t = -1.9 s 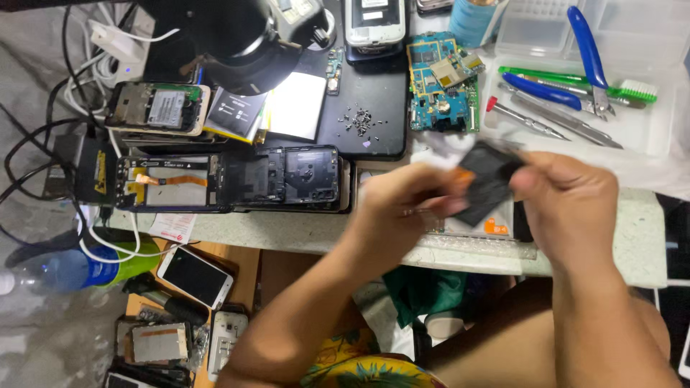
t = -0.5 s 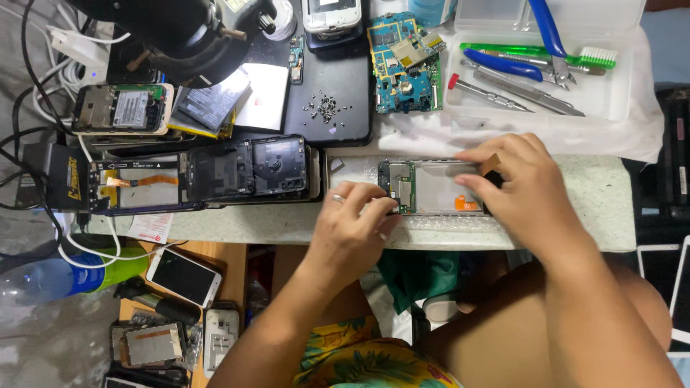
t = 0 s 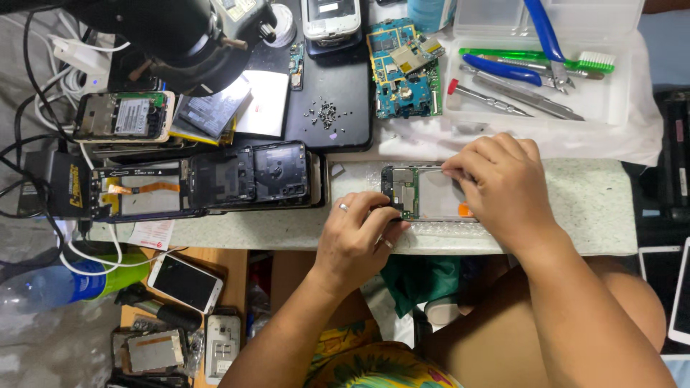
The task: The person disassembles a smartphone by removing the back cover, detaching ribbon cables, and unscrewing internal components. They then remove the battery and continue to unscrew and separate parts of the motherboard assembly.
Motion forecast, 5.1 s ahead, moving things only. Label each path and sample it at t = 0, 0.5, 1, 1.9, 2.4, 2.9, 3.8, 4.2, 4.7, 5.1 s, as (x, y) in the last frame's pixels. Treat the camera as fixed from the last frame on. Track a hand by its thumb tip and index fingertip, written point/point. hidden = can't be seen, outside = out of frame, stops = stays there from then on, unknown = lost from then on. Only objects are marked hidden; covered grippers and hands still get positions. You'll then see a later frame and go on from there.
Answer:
opened smartphone with exposed motherboard: (446, 193) (458, 194) stops
curved metal tweezers: (526, 96) (526, 96) (526, 96) (575, 79) (625, 54) (616, 16) (412, 173) stops
left hand: (406, 224)/(395, 214) (416, 175)/(419, 171) (534, 65)/(539, 58) (537, 72)/(548, 67) (578, 77)/(582, 54) outside (382, 200)/(381, 185) (380, 194)/(387, 180) (379, 197)/(386, 184) (374, 200)/(386, 184)
right hand: (451, 175)/(453, 170) (458, 190)/(463, 175) (454, 200)/(457, 190) (450, 198)/(453, 182) (447, 199)/(451, 183) (445, 198)/(448, 182) (456, 183)/(458, 171) stops

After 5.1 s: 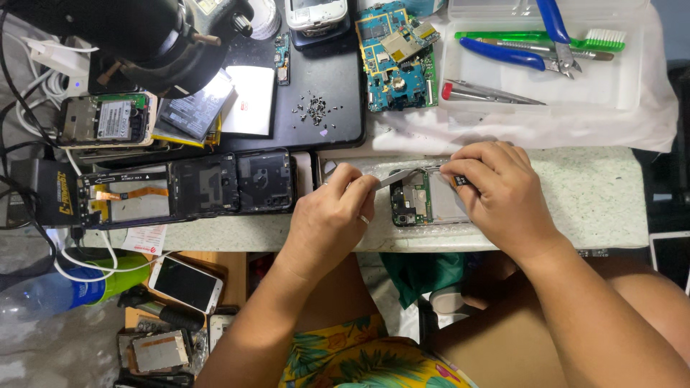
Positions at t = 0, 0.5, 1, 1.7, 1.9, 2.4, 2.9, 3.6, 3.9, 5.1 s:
curved metal tweezers: (392, 179) (378, 167) (282, 235) (309, 264) (349, 242) (458, 133) (541, 87) (546, 81) stops
straight metal tweezers: (497, 94) (497, 94) (497, 94) (497, 94) (497, 94) (497, 94) (497, 94) (528, 93) (546, 92) (541, 86)
left hand: (363, 200)/(374, 184) (359, 186)/(355, 174) (263, 217)/(266, 197) (305, 224)/(293, 210) (359, 244)/(344, 220) (427, 157)/(439, 130) (515, 78)/(512, 76) (511, 77)/(515, 63) (503, 103)/(505, 94) (513, 68)/(507, 74)
right hand: (451, 179)/(449, 170) (445, 181)/(445, 167) (444, 182)/(432, 169) (460, 150)/(462, 146) (511, 122)/(516, 124) (521, 154)/(524, 150) (470, 187)/(470, 177) (456, 192)/(464, 185) (458, 183)/(465, 175) (448, 176)/(458, 169)

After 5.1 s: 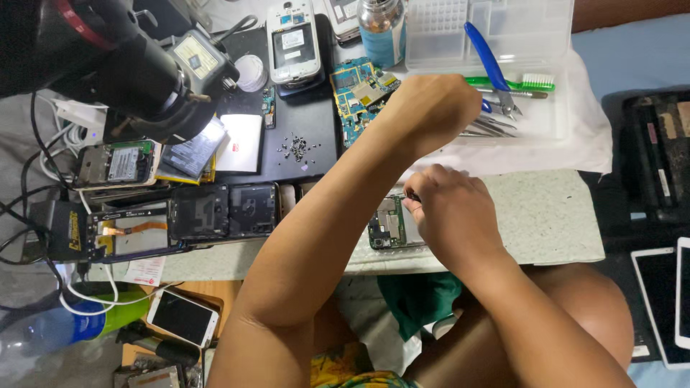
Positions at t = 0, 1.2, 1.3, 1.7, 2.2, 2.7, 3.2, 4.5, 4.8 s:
straight metal tweezers: (477, 125) (440, 119) stops
left hand: (454, 112)/(451, 116) (343, 202)/(326, 190) (349, 200)/(332, 191) (355, 195)/(338, 187) (358, 195)/(342, 185) (357, 195)/(341, 184) (355, 196)/(339, 184) (354, 194)/(338, 182) (354, 191)/(348, 174)

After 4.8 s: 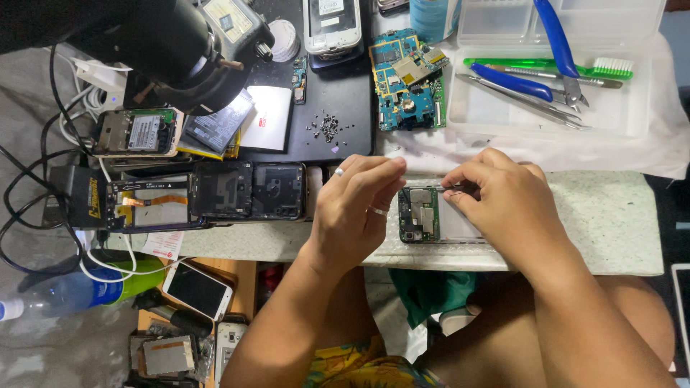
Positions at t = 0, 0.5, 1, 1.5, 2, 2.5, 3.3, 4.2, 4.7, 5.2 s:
left hand: (398, 177)/(398, 159) (404, 190)/(411, 187) (405, 176)/(418, 168) (406, 172)/(410, 158) (414, 176)/(412, 159) (410, 179)/(415, 157) (399, 176)/(398, 166) (385, 246)/(381, 253) (393, 261)/(383, 267) (392, 256)/(382, 268)
right hand: (445, 197)/(451, 188) (448, 199)/(453, 189) (447, 195)/(453, 190) (443, 189)/(450, 186) (420, 221)/(428, 186) (417, 222)/(426, 191) (415, 223)/(426, 192) (400, 194)/(409, 192) (404, 195)/(413, 187) (406, 194)/(411, 188)

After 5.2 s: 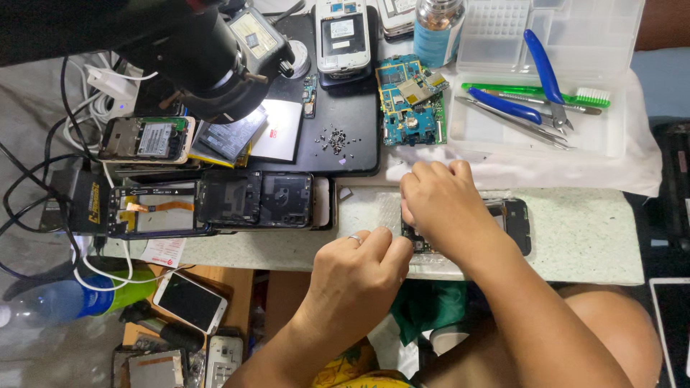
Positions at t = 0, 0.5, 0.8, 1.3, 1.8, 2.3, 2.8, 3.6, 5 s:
left hand: (398, 256)/(390, 267) (399, 255)/(391, 266) (397, 255)/(390, 263) (396, 253)/(389, 262) (401, 254)/(392, 263) (391, 249)/(386, 252) (386, 228)/(388, 222) (399, 222)/(395, 219) (428, 207)/(434, 188)
right hand: (407, 203)/(412, 197) (408, 203)/(411, 199) (409, 202)/(412, 197) (409, 203)/(412, 197) (393, 189)/(401, 184) (402, 186)/(409, 165) (427, 250)/(423, 190) (425, 247)/(421, 190) (427, 251)/(432, 203)

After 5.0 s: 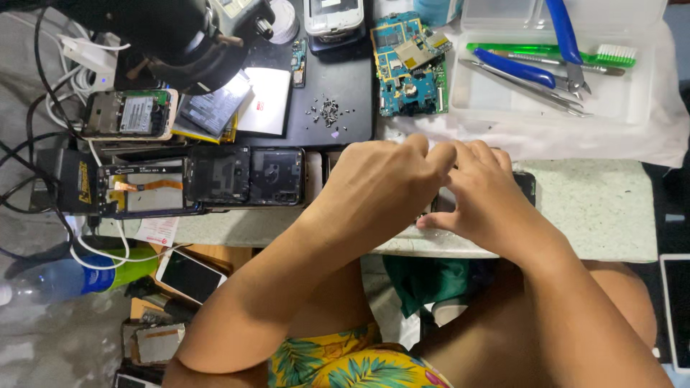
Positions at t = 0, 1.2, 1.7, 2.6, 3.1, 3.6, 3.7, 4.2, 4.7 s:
left hand: (425, 183)/(431, 162) (415, 181)/(408, 172) (396, 199)/(384, 198) (393, 214)/(388, 213) (386, 215)/(380, 217) (332, 248)/(336, 236) (333, 247)/(335, 236) (347, 234)/(349, 231) (352, 196)/(359, 181)
right hand: (425, 229)/(432, 177) (422, 214)/(421, 183) (415, 196)/(417, 188) (415, 193)/(422, 181) (410, 185)/(418, 174) (353, 107)/(359, 103) (349, 104)/(358, 99) (378, 113)/(386, 110) (453, 231)/(452, 170)

